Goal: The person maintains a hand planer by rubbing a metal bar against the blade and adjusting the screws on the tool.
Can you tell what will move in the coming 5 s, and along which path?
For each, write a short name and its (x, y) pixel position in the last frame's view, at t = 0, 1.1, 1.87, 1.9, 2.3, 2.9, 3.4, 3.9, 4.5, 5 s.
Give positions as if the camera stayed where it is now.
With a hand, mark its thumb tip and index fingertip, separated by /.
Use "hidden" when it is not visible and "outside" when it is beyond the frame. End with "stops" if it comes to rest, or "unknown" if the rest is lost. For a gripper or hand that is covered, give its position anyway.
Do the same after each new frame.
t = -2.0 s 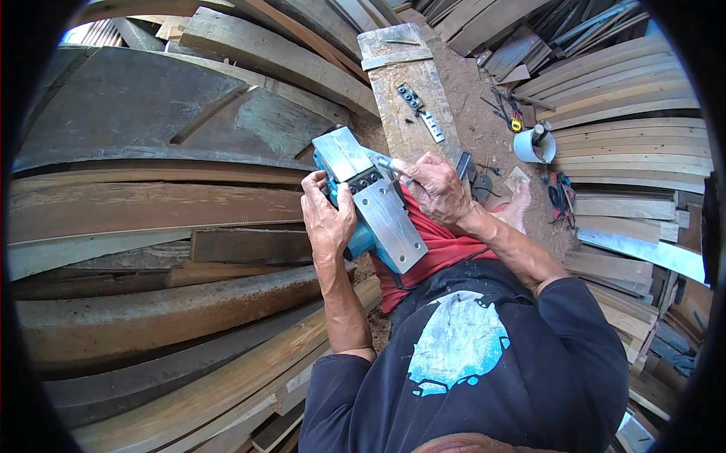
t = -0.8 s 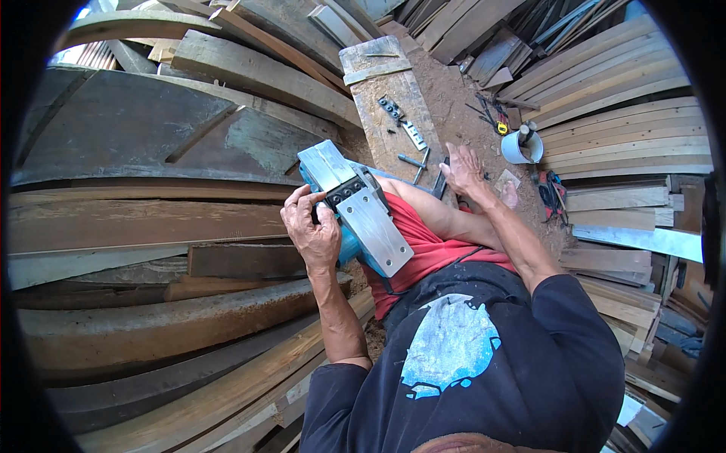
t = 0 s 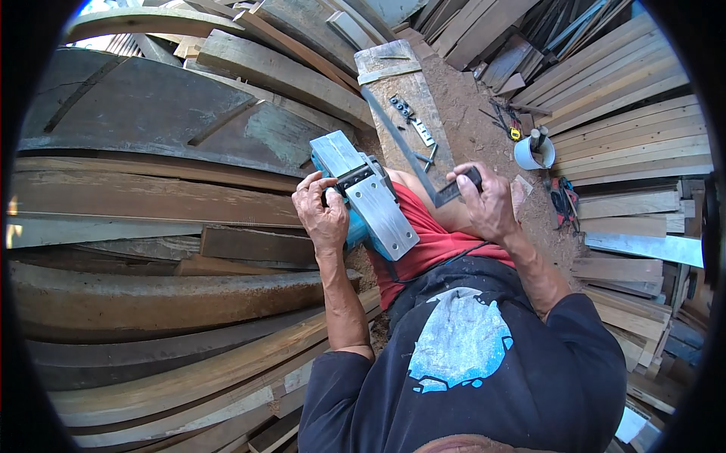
metal try square with black handle: (442, 197) (424, 228) (414, 232) (413, 233) (398, 240) (398, 239) (396, 238) stops
right hand: (460, 176)/(457, 173) (443, 221)/(438, 216) (436, 228)/(430, 221) (434, 230)/(429, 223) (427, 238)/(421, 231) stops

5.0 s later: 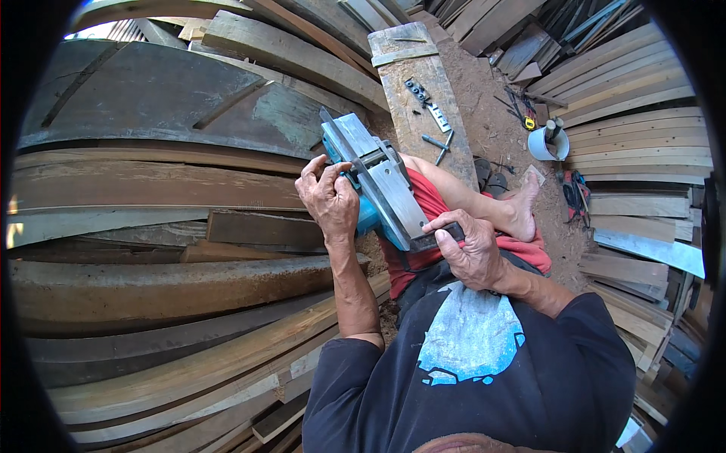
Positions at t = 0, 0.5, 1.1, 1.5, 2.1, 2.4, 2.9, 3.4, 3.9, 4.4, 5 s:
T-handle socket wrench: (439, 145) (439, 145) (439, 145) (439, 145) (439, 145) (439, 145) (432, 137) (405, 132) (383, 145) (375, 147) (433, 123)
metal try square with black handle: (420, 242) (444, 214) (447, 214) (460, 194) (468, 157) (449, 141) stops
left hand: (334, 183)/(345, 166) (333, 183)/(343, 167) (334, 183)/(346, 167) (334, 183)/(346, 169) (348, 169)/(326, 157) (346, 166)/(327, 157) (329, 165)/(326, 159) (350, 167)/(329, 160) stops
right hand: (439, 233)/(434, 225) (459, 206)/(453, 202) (459, 211)/(453, 206) (462, 197)/(457, 194) (465, 152)/(468, 138) (448, 152)/(440, 145) (444, 154)/(440, 151) (417, 145)/(414, 141) (396, 161)/(397, 155) (396, 165)/(388, 156) (443, 137)/(436, 135)

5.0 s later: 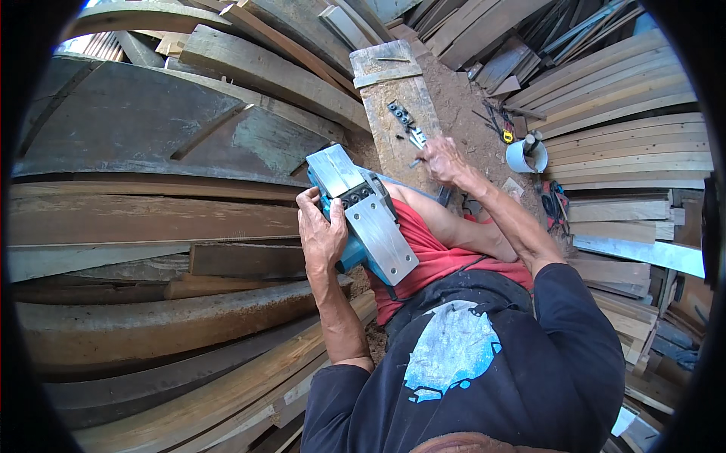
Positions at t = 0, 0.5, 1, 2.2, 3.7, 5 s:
metal try square with black handle: (444, 197) (444, 197) (483, 220) (502, 213) (447, 190) (454, 242)
right hand: (426, 160)/(418, 157) (446, 165)/(457, 156) (455, 165)/(453, 153) (503, 230)/(486, 193) (490, 228)/(469, 197) (469, 278)/(448, 264)

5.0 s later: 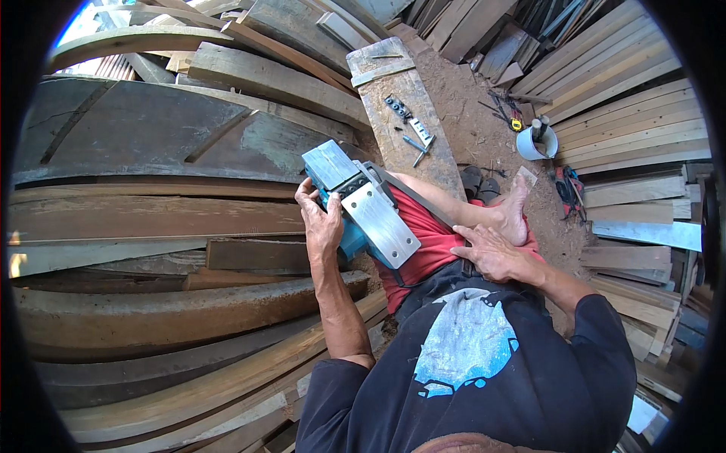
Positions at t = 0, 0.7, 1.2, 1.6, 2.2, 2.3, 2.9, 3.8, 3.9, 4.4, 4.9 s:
metal try square with black handle: (441, 216) (448, 216) (427, 237) (424, 241) (424, 242) (424, 241) (426, 237) (424, 239) (424, 239) (412, 253) (407, 260)
left hand: (334, 195)/(310, 181) (325, 209)/(330, 193) (325, 209)/(330, 195) (325, 209)/(330, 195) (329, 213)/(338, 200) (326, 212)/(334, 197) stops
right hand: (478, 264)/(456, 251) (467, 216)/(462, 200) (441, 228)/(436, 219) (437, 233)/(432, 223) (435, 233)/(431, 223) (436, 233)/(431, 224) (437, 228)/(434, 219) (437, 231)/(431, 223) (437, 230)/(431, 222) (425, 244)/(419, 234) (418, 253)/(412, 241)

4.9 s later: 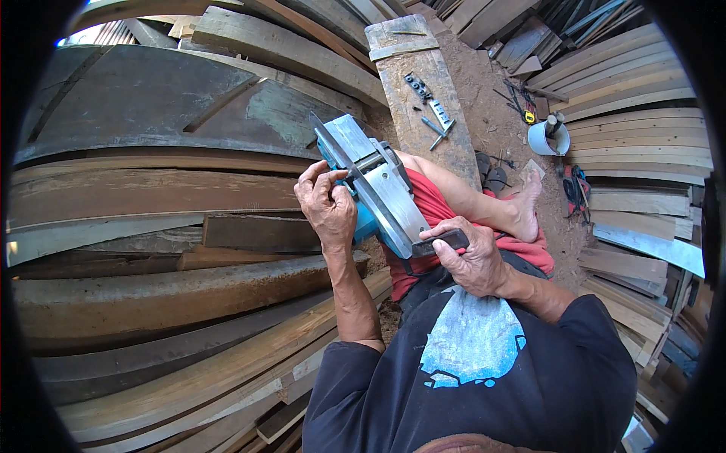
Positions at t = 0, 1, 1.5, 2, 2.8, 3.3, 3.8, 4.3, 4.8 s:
T-handle socket wrench: (437, 130) (437, 130) (437, 130) (437, 130) (437, 130) (437, 130) (437, 130) (431, 125) (398, 133)
metal try square with black handle: (421, 249) (419, 251) (421, 250) (444, 225) (445, 224) (460, 161) (442, 136) stops
left hand: (334, 191)/(343, 175) (331, 189)/(342, 173) (330, 190)/(343, 172) (328, 191)/(339, 171) (335, 190)/(345, 174) (338, 184)/(336, 169) (341, 175)/(322, 164) stops
right hand: (437, 244)/(431, 232) (434, 248)/(430, 234) (437, 245)/(431, 232) (456, 218)/(450, 209) (455, 221)/(449, 213) (468, 156)/(464, 151) (463, 153)/(468, 133) (442, 147)/(440, 142) (416, 163)/(405, 143)

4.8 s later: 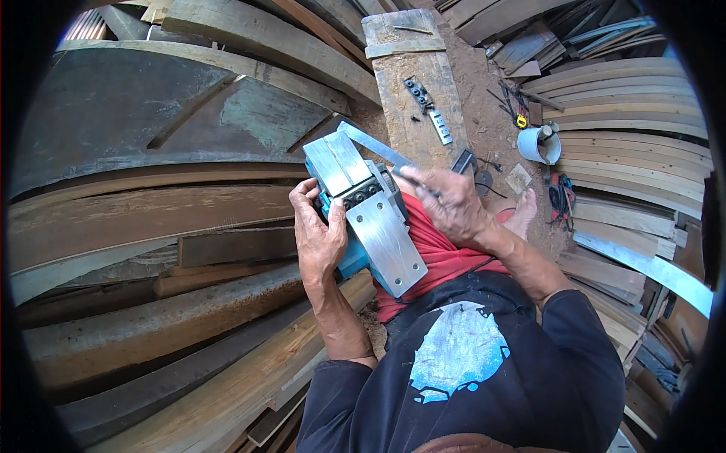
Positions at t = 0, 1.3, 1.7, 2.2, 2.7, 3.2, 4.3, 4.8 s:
T-handle socket wrench: (414, 183) (397, 192) (383, 195) (384, 191) (357, 213) (355, 211) (358, 202) (353, 203)
left hand: (337, 199)/(313, 183) (338, 199)/(314, 180) (340, 198)/(314, 180) (340, 198)/(314, 181) (329, 202)/(316, 180) (330, 203)/(316, 180) (324, 215)/(334, 198) (325, 214)/(334, 196)
right hand: (418, 192)/(407, 169) (407, 198)/(392, 173) (404, 197)/(391, 186) (393, 190)/(395, 185) (371, 211)/(372, 200) (370, 213)/(373, 202) (389, 219)/(361, 187) (388, 219)/(356, 188)

